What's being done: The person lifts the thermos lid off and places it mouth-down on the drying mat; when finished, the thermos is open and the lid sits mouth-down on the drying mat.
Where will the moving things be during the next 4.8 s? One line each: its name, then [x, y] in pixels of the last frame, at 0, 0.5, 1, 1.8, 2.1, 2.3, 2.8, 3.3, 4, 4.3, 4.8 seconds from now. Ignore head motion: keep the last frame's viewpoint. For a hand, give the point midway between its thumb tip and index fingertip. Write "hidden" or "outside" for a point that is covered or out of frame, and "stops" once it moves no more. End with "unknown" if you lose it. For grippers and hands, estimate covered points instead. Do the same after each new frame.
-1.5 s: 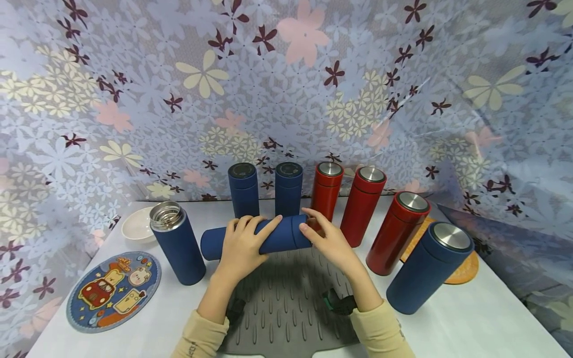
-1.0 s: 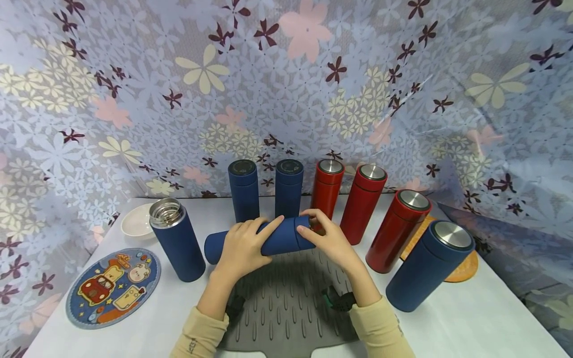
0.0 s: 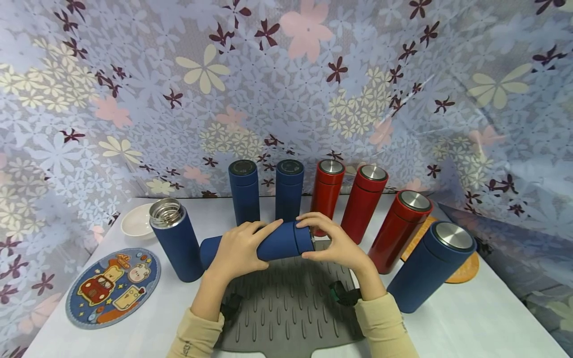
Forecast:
right hand: [307, 239] [311, 219] [311, 230] [313, 223] [310, 230] [310, 232] [311, 226] [309, 234] [309, 229] [310, 234] [311, 227]

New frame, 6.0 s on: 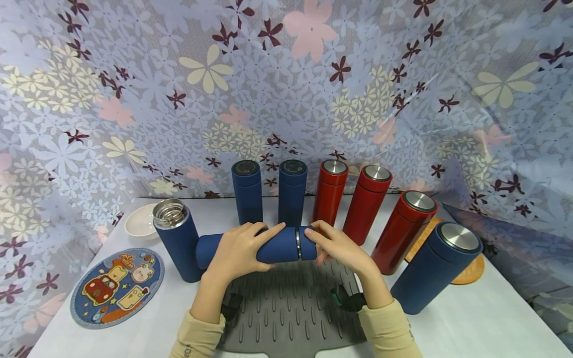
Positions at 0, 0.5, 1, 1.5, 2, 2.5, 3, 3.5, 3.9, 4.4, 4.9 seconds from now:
blue thermos body: [247, 248] [246, 246] [246, 248] [247, 248] [247, 248] [247, 248] [249, 249] [252, 229] [236, 216] [224, 217] [220, 214]
blue thermos lid: [308, 243] [307, 241] [309, 243] [309, 244] [310, 243] [312, 243] [319, 241] stops
left hand: [288, 245] [287, 245] [288, 245] [288, 246] [288, 246] [289, 245] [290, 245] [273, 225] [247, 211] [235, 211] [229, 210]
right hand: [312, 230] [312, 232] [313, 230] [313, 237] [314, 224] [314, 232] [323, 232] stops

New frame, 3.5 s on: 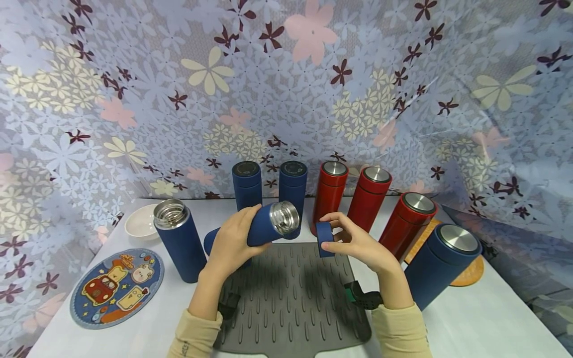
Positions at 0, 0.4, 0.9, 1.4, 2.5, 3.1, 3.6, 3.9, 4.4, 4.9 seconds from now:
blue thermos body: [252, 230] [236, 217] [224, 217] [220, 215] [214, 207] stops
blue thermos lid: [325, 239] [323, 240] [323, 241] [322, 241] [309, 243] [269, 248] [261, 256] stops
left hand: [273, 226] [247, 212] [235, 211] [230, 211] [219, 197] stops
right hand: [328, 232] [326, 232] [326, 233] [325, 233] [310, 236] [270, 247] [265, 255] [266, 258] [267, 246] [297, 233]

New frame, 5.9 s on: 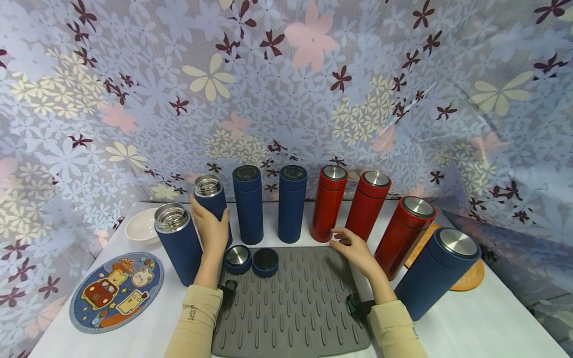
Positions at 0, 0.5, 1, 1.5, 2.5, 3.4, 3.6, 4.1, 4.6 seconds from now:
blue thermos lid: [247, 177] [247, 177] [247, 177] [247, 177] [247, 178] [240, 184] [239, 188] [240, 192] [262, 200]
left hand: [218, 200] [227, 199] [254, 201] [256, 194] [255, 195] [255, 198] [254, 202] [256, 206] [267, 214]
right hand: [337, 235] [338, 239] [338, 240] [339, 242] [337, 243] [337, 243] [337, 243] [337, 241] [324, 220]

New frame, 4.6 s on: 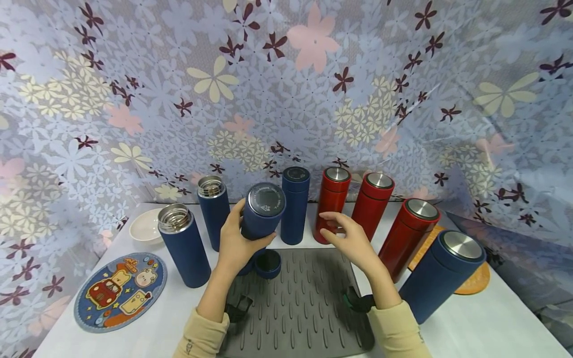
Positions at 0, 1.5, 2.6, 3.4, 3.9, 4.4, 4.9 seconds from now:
blue thermos body: [257, 226] [263, 248] [254, 255] stops
blue thermos lid: [265, 202] [315, 238] [310, 245] stops
left hand: [270, 216] [299, 244] [297, 249] stops
right hand: [327, 222] [320, 232] [318, 228] [317, 237] stops

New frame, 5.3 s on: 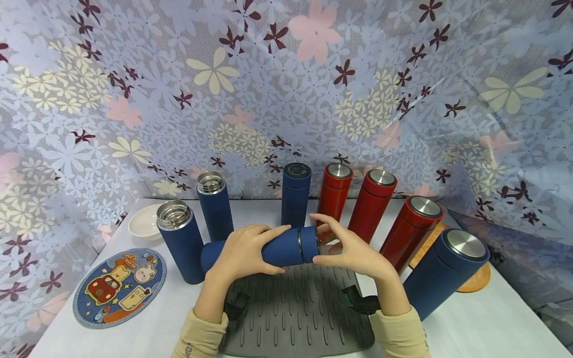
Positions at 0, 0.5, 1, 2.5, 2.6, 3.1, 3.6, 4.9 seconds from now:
blue thermos body: [251, 252] [250, 252] [250, 253] [254, 251] [254, 249] [255, 232] [253, 221] [260, 211]
blue thermos lid: [309, 244] [311, 245] [311, 246] [323, 238] [325, 238] [322, 241] [319, 244] [317, 247]
left hand: [294, 247] [295, 248] [295, 250] [289, 243] [287, 241] [276, 224] [267, 212] [267, 200]

